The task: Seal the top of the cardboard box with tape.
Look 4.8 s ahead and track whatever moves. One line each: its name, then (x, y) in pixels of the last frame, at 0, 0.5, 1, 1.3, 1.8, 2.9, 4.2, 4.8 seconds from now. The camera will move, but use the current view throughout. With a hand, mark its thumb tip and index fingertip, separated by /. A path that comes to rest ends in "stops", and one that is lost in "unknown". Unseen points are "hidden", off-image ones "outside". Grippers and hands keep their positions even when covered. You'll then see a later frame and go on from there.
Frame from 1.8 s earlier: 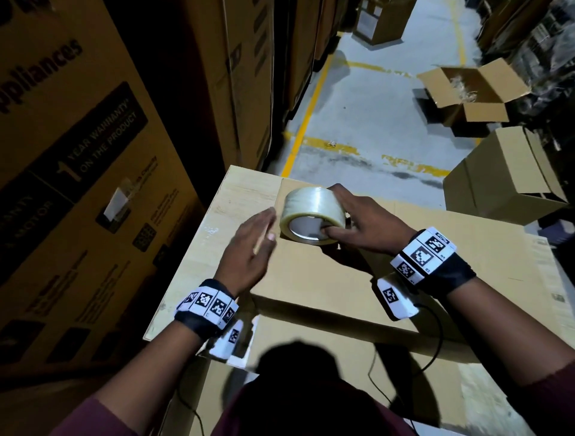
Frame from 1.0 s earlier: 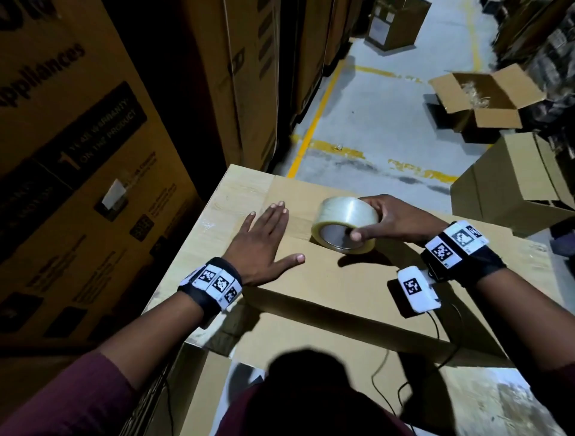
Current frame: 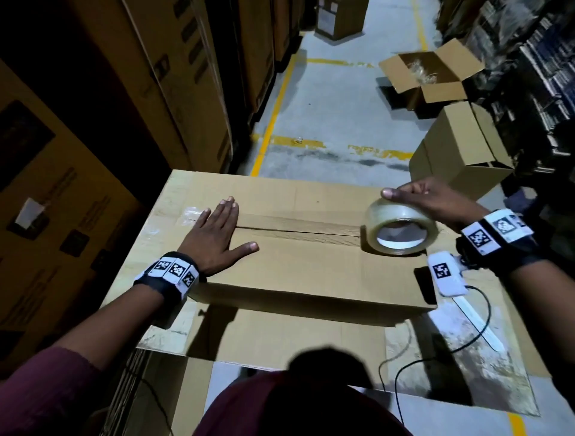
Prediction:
roll of clear packing tape: (401, 227) (455, 252) (441, 258) (441, 257) (444, 255) (443, 269) (469, 250) (486, 255)
white utility knife: (479, 324) (479, 324) (479, 324) (479, 324) hidden (498, 296) (540, 253) (501, 259)
left hand: (254, 243)/(235, 204) (253, 244)/(235, 204) (318, 274)/(303, 226) (413, 301)/(399, 250) (419, 227)/(405, 182) (418, 241)/(424, 214) (467, 240)/(462, 239) (473, 243)/(469, 245)
right hand: (383, 193)/(406, 215) (429, 215)/(464, 232) (425, 218)/(447, 246) (438, 219)/(432, 234) (450, 238)/(435, 245) (472, 310)/(470, 314) (541, 265)/(513, 271) (493, 277)/(492, 260)

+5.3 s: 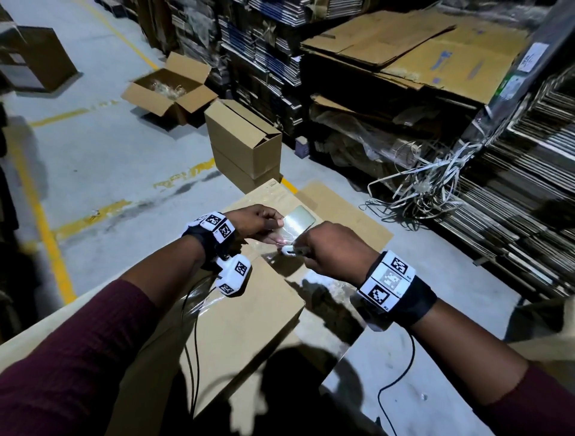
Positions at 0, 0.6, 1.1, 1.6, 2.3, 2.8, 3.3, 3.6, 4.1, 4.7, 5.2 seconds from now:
roll of clear packing tape: (296, 225) (287, 213) (255, 200) (247, 203) (245, 201) (244, 200) (246, 201) (245, 201) (247, 207) (282, 241) (282, 240)
white utility knife: (295, 251) (314, 256) (318, 296) stops
left hand: (283, 223)/(280, 226) (278, 207)/(276, 210) (241, 201)/(246, 201) (232, 207)/(237, 208) (230, 207)/(237, 207) (229, 207)/(236, 206) (229, 208)/(237, 207) (231, 209)/(236, 208) (233, 211)/(239, 212) (257, 248)/(266, 248) (248, 257)/(255, 233)
right hand: (305, 256)/(302, 254) (323, 273)/(325, 261) (291, 246)/(297, 258) (255, 249)/(257, 255) (266, 253)/(255, 250) (260, 245)/(258, 246) (256, 256)/(264, 262) (261, 250)/(253, 244) (263, 246)/(256, 251) (299, 242)/(281, 204) (300, 251)/(292, 218)

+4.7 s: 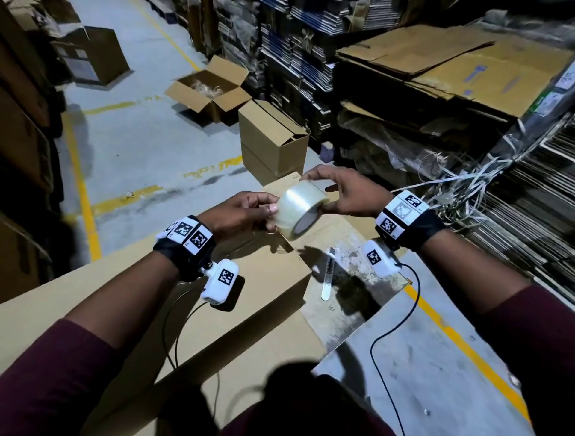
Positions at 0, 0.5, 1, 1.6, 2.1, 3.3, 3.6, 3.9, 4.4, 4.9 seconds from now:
roll of clear packing tape: (300, 209) (301, 208) (292, 220) (286, 228) (286, 228) (332, 301) (327, 306) (322, 313) stops
left hand: (277, 212)/(284, 214) (268, 220)/(277, 202) (268, 193)/(268, 196) (232, 185)/(237, 187) (227, 194)/(243, 194) (251, 192)/(239, 196) (249, 191)/(239, 198) (255, 202)/(243, 207) (264, 218)/(246, 202) (237, 201)/(236, 198)
right hand: (315, 213)/(303, 177) (315, 219)/(311, 189) (285, 246)/(299, 224) (273, 194)/(288, 213) (275, 194)/(283, 218) (317, 267)/(348, 280) (314, 274)/(349, 286) (309, 285)/(343, 293) (266, 261)/(276, 228) (250, 215)/(256, 214)

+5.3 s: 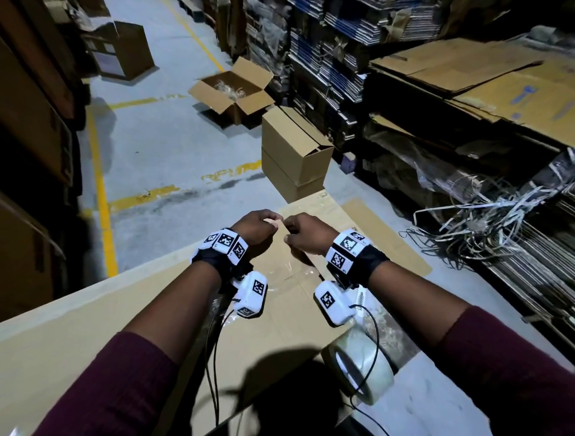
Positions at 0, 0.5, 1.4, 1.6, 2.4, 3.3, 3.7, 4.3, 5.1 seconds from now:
roll of clear packing tape: (358, 364) (358, 364) (358, 364) (358, 364) (369, 382) (386, 391) (402, 413) (411, 418) (428, 433)
white utility knife: (361, 296) (361, 296) (361, 296) (361, 296) (361, 296) (373, 291) (431, 336) (444, 353) (455, 337)
left hand: (273, 225)/(280, 222) (282, 221)/(289, 232) (311, 271)/(307, 261) (334, 307)/(335, 312) (369, 350)/(358, 347) (370, 361)/(374, 353) (381, 358)/(379, 363) (386, 361)/(380, 364) (390, 367)/(392, 371)
right hand: (288, 238)/(288, 240) (307, 284)/(322, 276) (349, 323)/(330, 293) (344, 315)/(327, 289) (350, 303)/(351, 292) (387, 307)/(380, 296) (439, 326)/(420, 324) (435, 330)/(412, 331) (448, 320)/(440, 313)

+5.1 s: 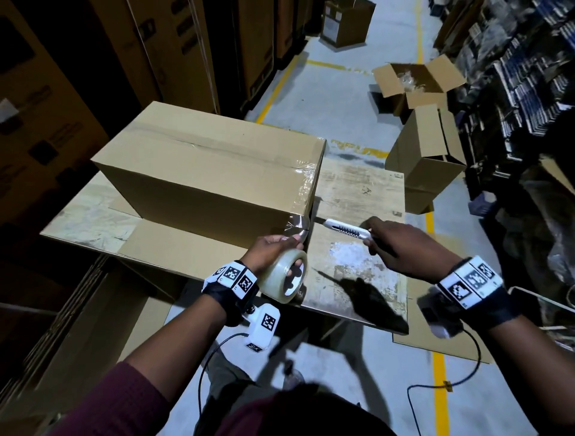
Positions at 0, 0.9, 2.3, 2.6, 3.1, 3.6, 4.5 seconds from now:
roll of clear packing tape: (284, 275) (304, 293) (343, 287) (344, 286) (349, 266) stops
white utility knife: (346, 228) (368, 255) (391, 258) stops
left hand: (300, 237)/(302, 247) (318, 268)/(322, 270) (352, 263)/(349, 263) (359, 260)/(352, 262) (329, 207)/(331, 212) (299, 210)/(298, 203) (306, 221)/(293, 204)
right hand: (364, 240)/(365, 236) (377, 281)/(381, 265) (346, 256)/(346, 259) (348, 255)/(362, 257) (332, 204)/(331, 199) (301, 224)/(304, 221) (310, 141)/(337, 137)

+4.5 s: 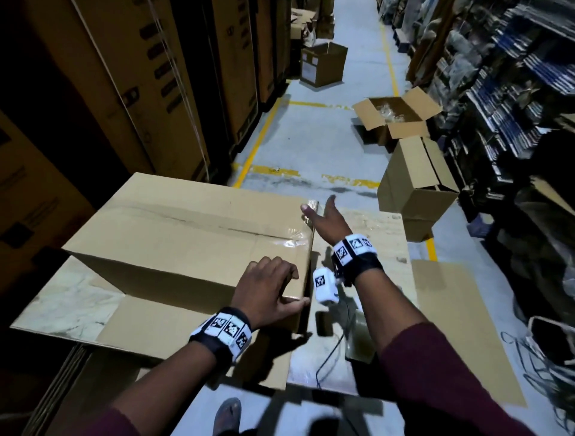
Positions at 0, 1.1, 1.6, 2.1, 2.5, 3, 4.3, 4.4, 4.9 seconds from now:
roll of clear packing tape: (361, 336) (361, 336) (361, 336) (361, 336) (361, 336) (361, 336) (401, 327) (404, 325) (367, 285)
long brown cardboard box: (198, 243) (220, 215) (211, 219) (208, 236) (209, 236) (165, 233) (223, 245) stops
left hand: (308, 301)/(291, 279) (171, 231)/(154, 221) (157, 231)/(150, 187) (141, 218)/(136, 184) (189, 228)/(198, 198) (222, 273)/(230, 226) (382, 312)/(385, 317) (383, 308)/(385, 310) (340, 201)/(342, 208)
right hand: (302, 205)/(330, 194) (223, 279)/(223, 277) (186, 274)/(190, 246) (172, 224)/(195, 207) (270, 203)/(291, 187) (249, 225)/(279, 211) (402, 353)/(417, 342) (406, 354)/(418, 338) (357, 299)/(369, 287)

